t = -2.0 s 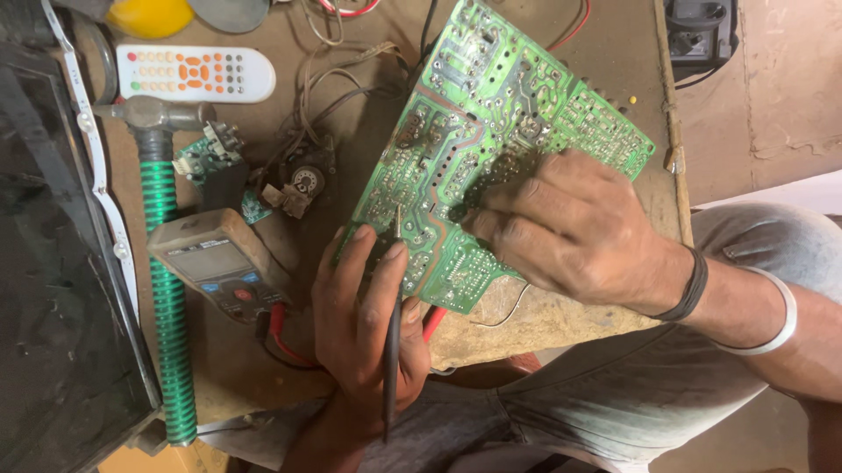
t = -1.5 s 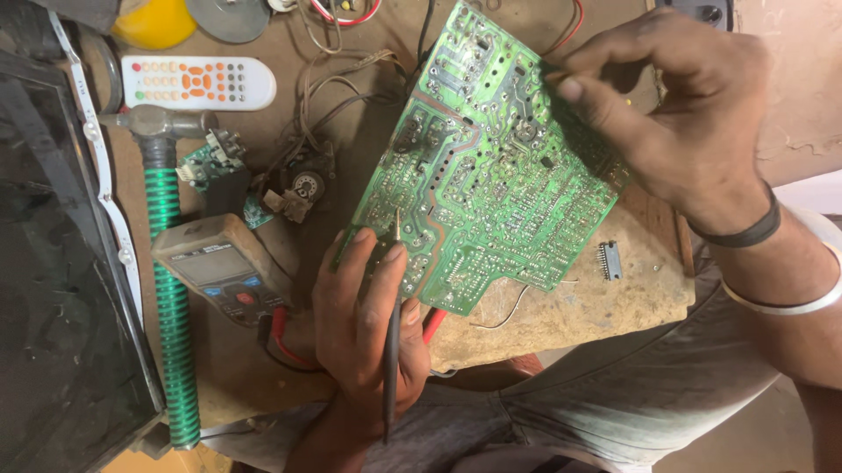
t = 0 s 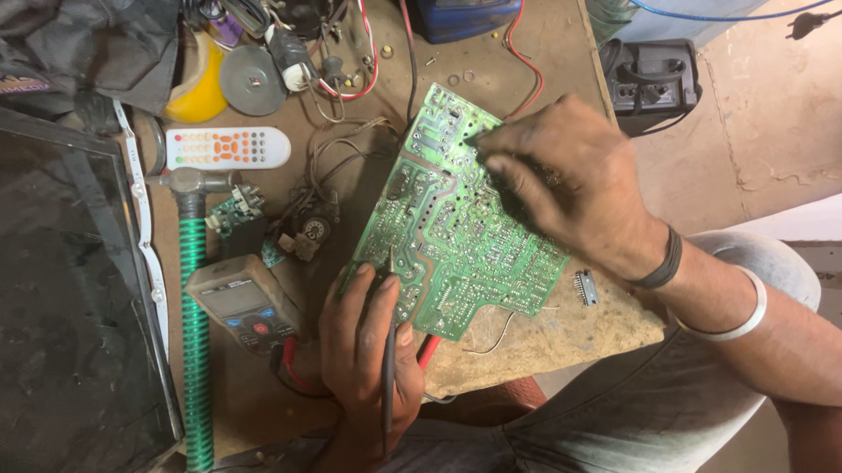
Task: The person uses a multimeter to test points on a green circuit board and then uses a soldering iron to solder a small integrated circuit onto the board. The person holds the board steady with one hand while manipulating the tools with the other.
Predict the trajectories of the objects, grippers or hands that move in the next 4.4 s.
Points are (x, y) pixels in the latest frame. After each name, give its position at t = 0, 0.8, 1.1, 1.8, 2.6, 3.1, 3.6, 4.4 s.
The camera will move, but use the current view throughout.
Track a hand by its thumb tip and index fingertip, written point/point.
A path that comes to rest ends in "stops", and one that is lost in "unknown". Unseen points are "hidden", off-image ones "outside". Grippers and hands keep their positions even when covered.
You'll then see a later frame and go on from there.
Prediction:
right hand: (490, 164)/(487, 150) (500, 164)/(493, 158) (482, 134)/(484, 114) (465, 138)/(465, 125) (468, 146)/(462, 131) (468, 150)/(458, 137) (476, 151)/(466, 141) (473, 152)/(466, 144)

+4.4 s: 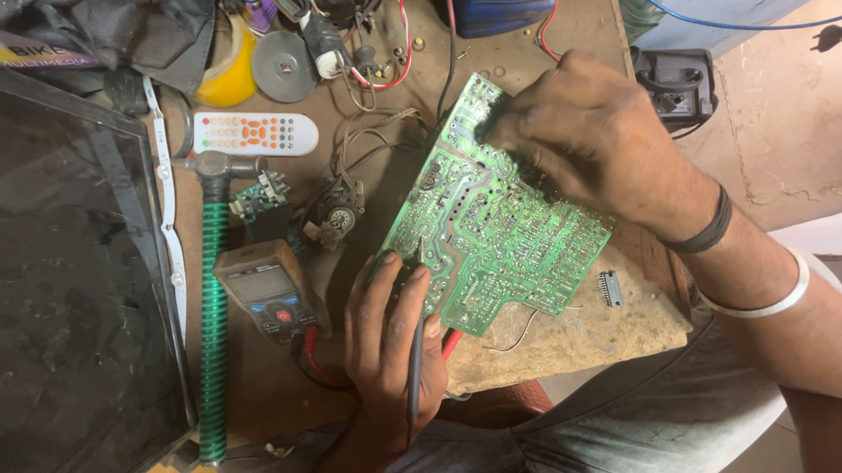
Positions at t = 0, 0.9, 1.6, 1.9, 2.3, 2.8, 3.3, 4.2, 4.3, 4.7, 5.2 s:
right hand: (503, 149)/(498, 140) (514, 160)/(501, 147) (515, 161)/(508, 147) (510, 156)/(502, 141) (513, 162)/(508, 150) (525, 165)/(518, 153) (602, 84)/(595, 89) (550, 138)/(565, 130) (533, 149)/(562, 145) (550, 127)/(555, 122) (571, 122)/(573, 89)

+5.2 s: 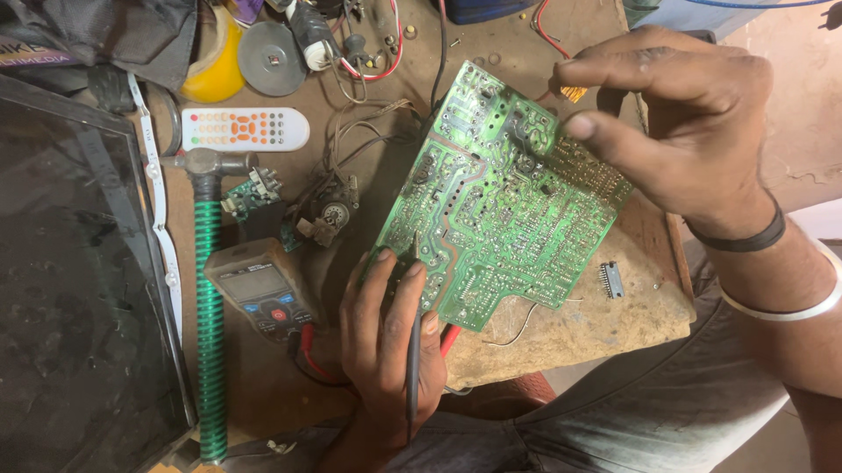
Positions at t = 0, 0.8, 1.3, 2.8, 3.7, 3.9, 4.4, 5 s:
green circuit board: (492, 202) (468, 217) (478, 222) (501, 218) (507, 207) stops
black multimeter probe: (413, 339) (385, 325) (392, 329) (412, 343) (417, 341) stops
left hand: (426, 306)/(414, 265) (402, 313)/(380, 269) (410, 320)/(384, 275) (426, 319)/(406, 271) (434, 316)/(413, 270) stops
right hand: (573, 113)/(575, 80) (575, 135)/(574, 109) (579, 133)/(581, 111) (612, 70)/(615, 48) (626, 74)/(624, 72) (617, 81)/(620, 74) (593, 102)/(600, 92) (587, 101)/(596, 85)

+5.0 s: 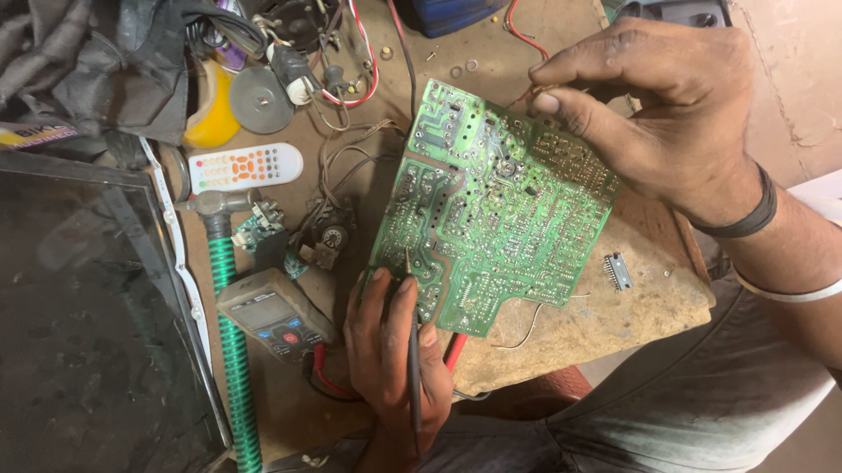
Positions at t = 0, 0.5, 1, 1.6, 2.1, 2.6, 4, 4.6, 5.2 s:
green circuit board: (485, 209) (484, 208) (483, 208) (486, 208) (477, 206) (471, 203) (475, 259) (484, 263) (478, 270)
black multimeter probe: (413, 346) (412, 344) (411, 344) (412, 343) (411, 347) (412, 342) (398, 347) (382, 328) (371, 323)
left hand: (425, 322)/(405, 281) (423, 321)/(404, 280) (423, 321)/(404, 280) (424, 324)/(404, 281) (420, 317)/(404, 276) (423, 314)/(408, 274) (412, 325)/(400, 287) (401, 318)/(389, 277) (389, 318)/(387, 276)
right hand: (545, 92)/(551, 76) (542, 109)/(544, 96) (544, 115)/(544, 108) (545, 106)/(546, 82) (505, 151)/(505, 138) (505, 143)/(509, 138) (522, 204)/(530, 190) (518, 204)/(528, 191) (522, 225)/(532, 218)

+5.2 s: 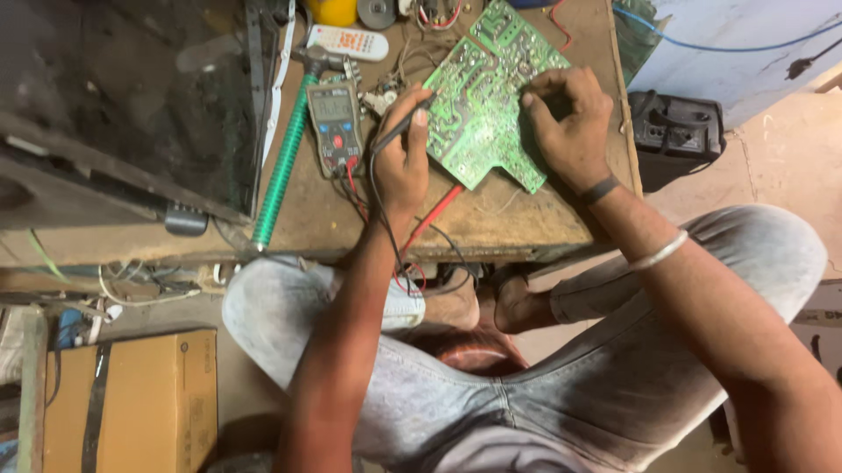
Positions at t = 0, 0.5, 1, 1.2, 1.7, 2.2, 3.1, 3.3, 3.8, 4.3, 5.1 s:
green circuit board: (492, 101) (496, 70) (488, 56) (490, 53) (491, 48) (483, 40) (517, 52) stops
black multimeter probe: (401, 124) (409, 135) (418, 145) (418, 144) (417, 139) (414, 131) (427, 135) stops
left hand: (419, 114)/(424, 95) (424, 117)/(424, 95) (431, 137)/(427, 101) (428, 135)/(425, 99) (430, 130)/(424, 95) (427, 116)/(422, 90) (439, 123)/(434, 101) stops
right hand: (528, 96)/(537, 88) (509, 118)/(513, 110) (486, 123)/(485, 109) (503, 120)/(509, 107) (465, 116)/(482, 75) (443, 109)/(451, 67) (618, 161)/(631, 168) (613, 158)/(624, 165) (607, 154)/(617, 161) (598, 149)/(608, 160) (557, 156)/(562, 144)

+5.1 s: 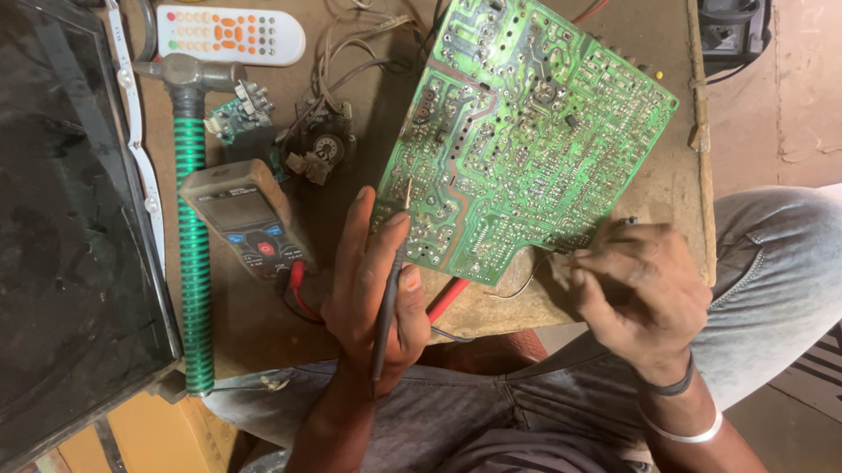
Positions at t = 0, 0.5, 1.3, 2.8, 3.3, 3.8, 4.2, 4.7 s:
black multimeter probe: (389, 289) (397, 282) (397, 291) (381, 298) (388, 294) (337, 275) (402, 308) (416, 318)
small black integrated circuit chip: (626, 238) (626, 238) (626, 238) (633, 249) (689, 222) (474, 167) (491, 189) (485, 210)
small orange electronic component: hidden hidden (548, 277) (518, 291) stops
left hand: (406, 266)/(394, 217) (416, 259)/(403, 214) (416, 274)/(400, 225) (400, 272)/(394, 225) (403, 273)/(398, 228) (362, 232)/(376, 209) (456, 250)/(416, 209) (451, 248)/(434, 231)
right hand: (578, 263)/(588, 253) (550, 305)/(559, 301) (543, 303)/(550, 292) (618, 269)/(622, 235) (675, 244)/(747, 154) (467, 198)/(466, 141) (486, 211)/(490, 154) (484, 218)/(489, 184)

